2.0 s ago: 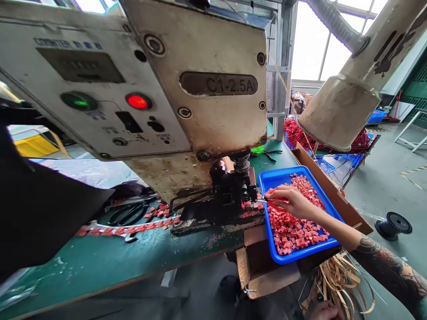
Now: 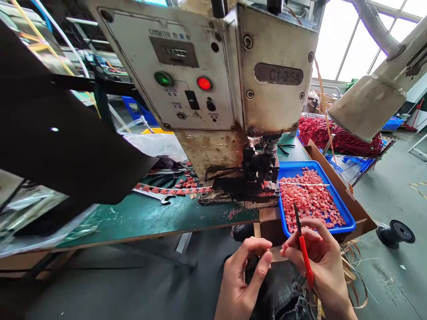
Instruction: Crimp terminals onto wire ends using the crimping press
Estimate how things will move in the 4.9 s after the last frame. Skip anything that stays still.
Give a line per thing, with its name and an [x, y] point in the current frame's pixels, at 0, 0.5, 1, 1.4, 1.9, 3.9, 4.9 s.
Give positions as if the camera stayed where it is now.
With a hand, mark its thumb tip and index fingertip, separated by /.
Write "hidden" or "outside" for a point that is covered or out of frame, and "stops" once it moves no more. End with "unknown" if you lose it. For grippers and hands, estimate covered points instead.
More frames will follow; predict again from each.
red-handled scissors: [303, 247] [318, 207] [287, 211] [280, 218] [238, 201] [236, 200] [236, 198]
strip of red terminals: [175, 191] [175, 191] [175, 191] [168, 191] [166, 190] [171, 193] [170, 191]
left hand: [270, 253]/[272, 254] [251, 228]/[254, 229] [239, 215]/[241, 219] [208, 183]/[208, 188] [209, 183]/[207, 190] [222, 186]/[219, 187] [218, 178]/[217, 182]
right hand: [282, 254]/[294, 227] [313, 200]/[317, 199] [280, 207]/[285, 212] [268, 214]/[273, 215] [237, 199]/[242, 181] [236, 196]/[237, 185] [235, 201]/[237, 184]

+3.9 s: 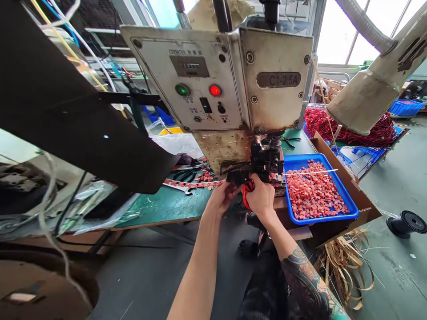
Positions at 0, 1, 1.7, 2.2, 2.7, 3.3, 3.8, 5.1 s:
red-handled scissors: [246, 190] [246, 189] [297, 179] [299, 177] [276, 210] [275, 202] [275, 204] [271, 198]
right hand: [246, 187]/[247, 178] [246, 191]/[247, 177] [292, 168]/[293, 173] [295, 167]/[296, 173] [266, 207]/[275, 205] [264, 194]/[273, 200] stops

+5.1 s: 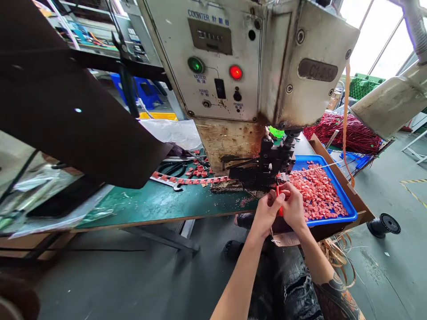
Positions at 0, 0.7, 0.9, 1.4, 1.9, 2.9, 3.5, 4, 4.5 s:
red-handled scissors: [279, 197] [301, 199] [300, 193] [304, 218] [298, 229] [324, 266] [393, 295] [388, 292] [387, 288]
thin metal carrier strip scrap: [319, 166] [319, 166] [314, 171] [291, 207] [308, 206] [290, 216] [360, 234] [362, 241] [361, 243]
left hand: [289, 196]/[288, 197] [285, 208]/[286, 214] [285, 210]/[286, 217] [287, 201]/[282, 198] [302, 205]/[297, 206] [294, 222]/[288, 225] [398, 240]/[376, 244] [392, 247]/[374, 253] [385, 247]/[370, 254]
right hand: [271, 194]/[279, 197] [291, 186]/[295, 194] [290, 182]/[295, 191] [290, 210]/[301, 213] [299, 224]/[298, 231] [307, 286]/[310, 250] [385, 306]/[370, 273] [385, 297]/[366, 272] [371, 280]/[364, 268]

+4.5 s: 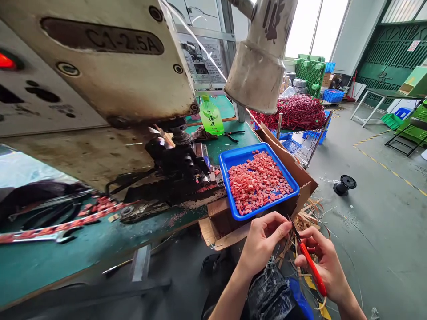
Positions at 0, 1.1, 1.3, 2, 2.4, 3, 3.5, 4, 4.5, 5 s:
red-handled scissors: [308, 256] [313, 245] [315, 243] [331, 240] [294, 245] [214, 257] [206, 206] [202, 207] [204, 201] [212, 196]
thin metal carrier strip scrap: [290, 222] [301, 215] [304, 214] [323, 212] hidden hidden hidden hidden hidden hidden
left hand: [295, 223]/[289, 233] [306, 214]/[300, 224] [309, 213]/[302, 222] [326, 218]/[321, 224] [168, 255]/[168, 260] [103, 243]/[123, 237] [166, 220]/[174, 221] [168, 221]/[176, 222] [158, 222]/[169, 222] [154, 226]/[164, 224]
right hand: [291, 257]/[294, 245] [296, 242]/[305, 239] [297, 239]/[308, 239] [319, 231]/[328, 238] unknown

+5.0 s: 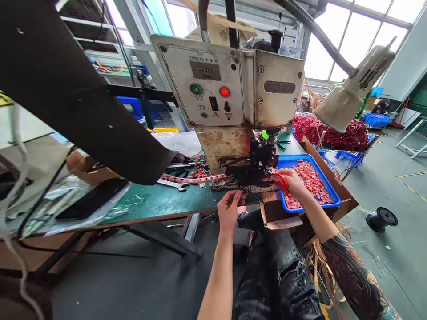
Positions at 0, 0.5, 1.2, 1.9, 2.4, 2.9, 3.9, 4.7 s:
red-handled scissors: [280, 181] [252, 189] [245, 188] [245, 189] [245, 188] [270, 200] [269, 196] [245, 190]
left hand: [243, 191]/[243, 194] [227, 186]/[231, 189] [228, 174]/[228, 177] [230, 176]/[225, 181] [230, 176]/[224, 182] [228, 177]/[226, 178] [229, 176]/[226, 181] [232, 176]/[225, 181]
right hand: [272, 179]/[276, 184] [246, 183]/[254, 169] [244, 184]/[244, 173] [244, 184]/[246, 174] [243, 184]/[244, 173] [264, 193]/[264, 191] [265, 190]/[263, 188] [245, 185]/[244, 174]

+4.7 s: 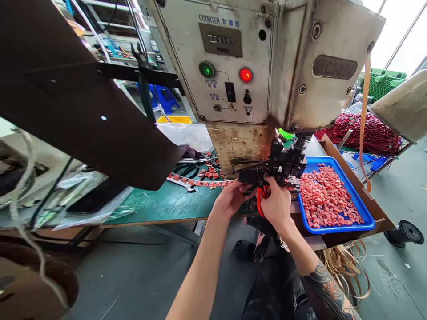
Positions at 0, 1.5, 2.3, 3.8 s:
red-handled scissors: [261, 196] [261, 197] [263, 208] [294, 213]
left hand: [247, 179]/[239, 185] [247, 182]/[241, 186] [244, 181]/[239, 184] [253, 199]/[248, 208]
right hand: [261, 191]/[261, 177] [260, 190]/[261, 178] [258, 198]/[259, 184] [292, 205]/[291, 209]

